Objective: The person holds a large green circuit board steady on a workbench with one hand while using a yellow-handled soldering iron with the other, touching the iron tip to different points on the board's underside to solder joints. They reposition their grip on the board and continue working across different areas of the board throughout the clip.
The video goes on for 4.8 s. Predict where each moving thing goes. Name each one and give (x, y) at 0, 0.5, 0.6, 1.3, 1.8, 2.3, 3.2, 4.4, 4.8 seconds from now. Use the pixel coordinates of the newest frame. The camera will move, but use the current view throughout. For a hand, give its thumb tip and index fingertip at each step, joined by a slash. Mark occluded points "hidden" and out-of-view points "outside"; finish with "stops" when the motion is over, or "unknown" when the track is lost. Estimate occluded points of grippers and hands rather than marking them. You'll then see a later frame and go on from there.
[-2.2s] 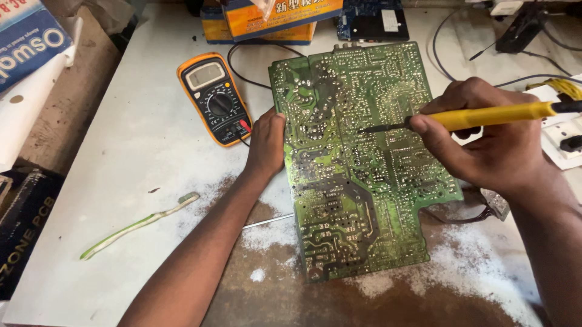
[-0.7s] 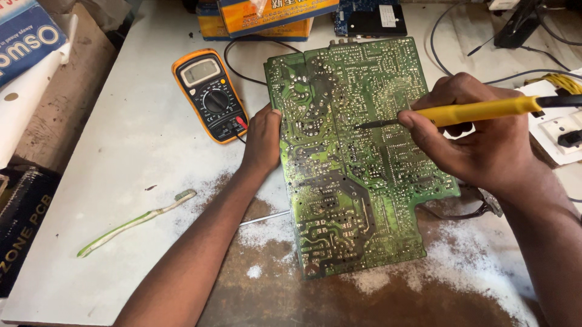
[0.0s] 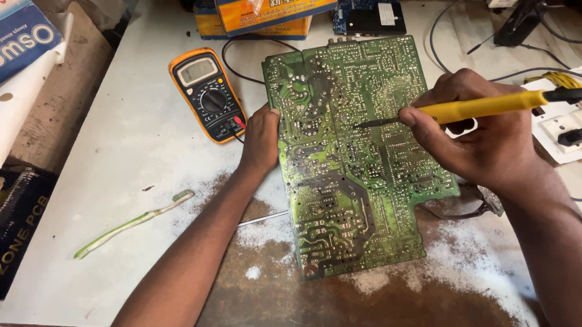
yellow-handled soldering iron: (452, 111) (451, 112) (450, 113) (450, 113) (450, 112) (454, 117) (451, 120) (465, 112) (465, 88)
right hand: (403, 118)/(423, 112) (407, 118)/(427, 116) (402, 118)/(423, 112) (405, 117)/(426, 113) (407, 119)/(425, 112) (410, 115)/(433, 118) (407, 120)/(430, 121) (418, 109)/(445, 117) (455, 74)/(454, 93)

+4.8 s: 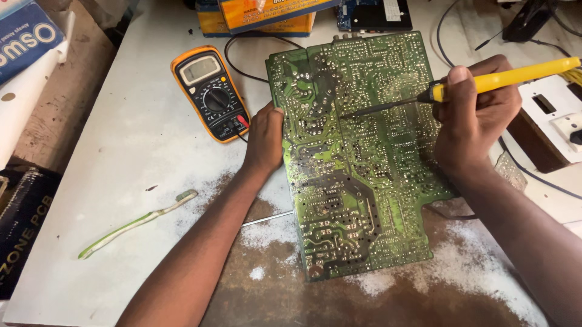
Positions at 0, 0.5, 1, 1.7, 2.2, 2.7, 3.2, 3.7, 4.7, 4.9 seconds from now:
yellow-handled soldering iron: (473, 85) (466, 81) (460, 79) (449, 57) (440, 71) (446, 64) (444, 64) (461, 63) (452, 65) (459, 72)
right hand: (463, 71)/(462, 91) (463, 62)/(461, 89) (456, 63)/(455, 92) (410, 55)/(428, 59) (398, 71)/(422, 79) (443, 43)/(446, 68) (439, 48)/(446, 68) (466, 45)/(466, 65) (447, 52)/(449, 76) (450, 55)/(452, 79)

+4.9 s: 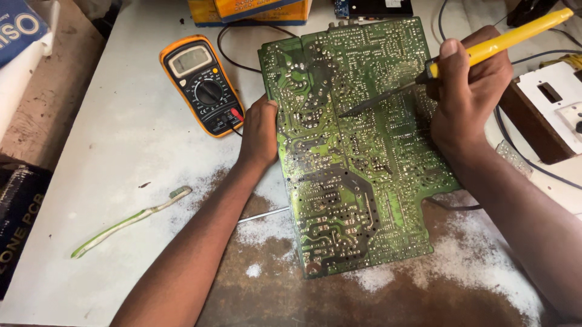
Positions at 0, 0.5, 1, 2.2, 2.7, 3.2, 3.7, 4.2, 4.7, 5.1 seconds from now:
yellow-handled soldering iron: (461, 60) (462, 75) (452, 77) (463, 61) (461, 66) (458, 90) (460, 85) (471, 82) (442, 70) (439, 82)
large green circuit board: (356, 144) (355, 145) (356, 143) (357, 143) (358, 142) (357, 142) (359, 142) (357, 142) (344, 133) (340, 128)
left hand: (270, 99)/(289, 103) (283, 112)/(280, 109) (270, 100)/(287, 106) (270, 100)/(290, 103) (271, 99)/(289, 104) (271, 98)/(289, 104) (274, 101)/(286, 104) (271, 97)/(288, 102) (269, 85)/(285, 87) (269, 86)/(285, 88)
right hand: (452, 42)/(454, 67) (444, 59)/(453, 73) (410, 73)/(431, 81) (461, 42)/(457, 69) (458, 41)/(457, 69) (416, 81)/(434, 84) (426, 70)/(442, 77) (451, 61)/(456, 80) (443, 53)/(441, 73) (434, 68)/(434, 84)

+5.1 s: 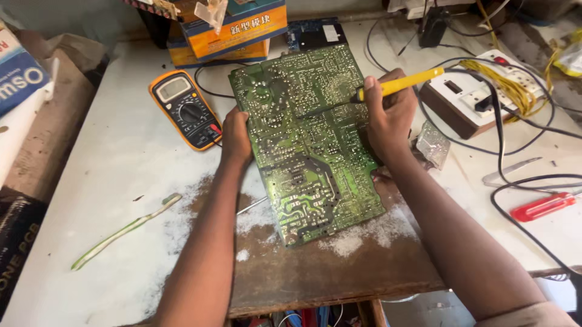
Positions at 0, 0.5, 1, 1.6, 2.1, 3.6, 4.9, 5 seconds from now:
yellow-handled soldering iron: (376, 91) (386, 96) (398, 85) (387, 88) (389, 87) (394, 93) (420, 100) (417, 101)
right hand: (370, 80)/(374, 93) (377, 87)/(382, 97) (404, 72)/(400, 86) (383, 78)/(384, 89) (385, 77)/(386, 89) (380, 85)/(387, 99) (412, 81)/(417, 95) (410, 83)/(415, 96)

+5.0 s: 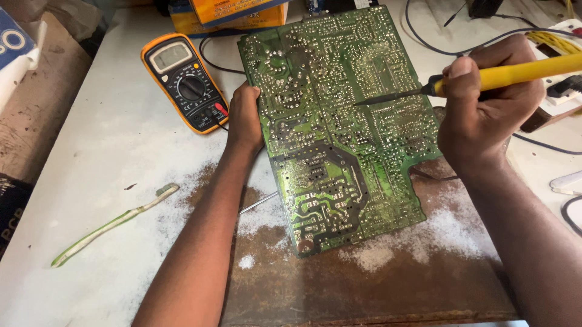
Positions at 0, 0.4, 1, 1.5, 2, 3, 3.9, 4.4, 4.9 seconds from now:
yellow-handled soldering iron: (471, 81) (466, 83) (458, 51) (464, 80) (466, 88) (459, 83) stops
right hand: (466, 57)/(468, 75) (456, 64)/(463, 81) (439, 40)/(446, 59) (452, 61)/(462, 76) (446, 74)/(459, 82) (451, 72)/(464, 84) (443, 80)/(460, 85) (449, 67)/(460, 78) (442, 70)/(457, 83)

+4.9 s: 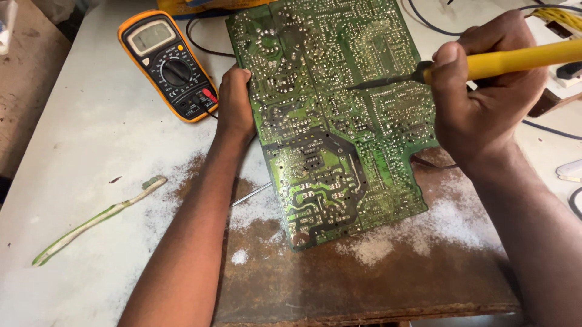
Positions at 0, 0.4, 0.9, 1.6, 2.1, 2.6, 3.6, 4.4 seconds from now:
yellow-handled soldering iron: (467, 66) (471, 67) (474, 66) (473, 53) (472, 55) (473, 57) (467, 59) (468, 59)
right hand: (446, 51)/(461, 64) (453, 52)/(469, 64) (455, 54)/(471, 66) (464, 50)/(470, 59) (465, 54)/(469, 58) (469, 54)/(475, 54) (457, 56)/(468, 56) (450, 49)/(470, 58)

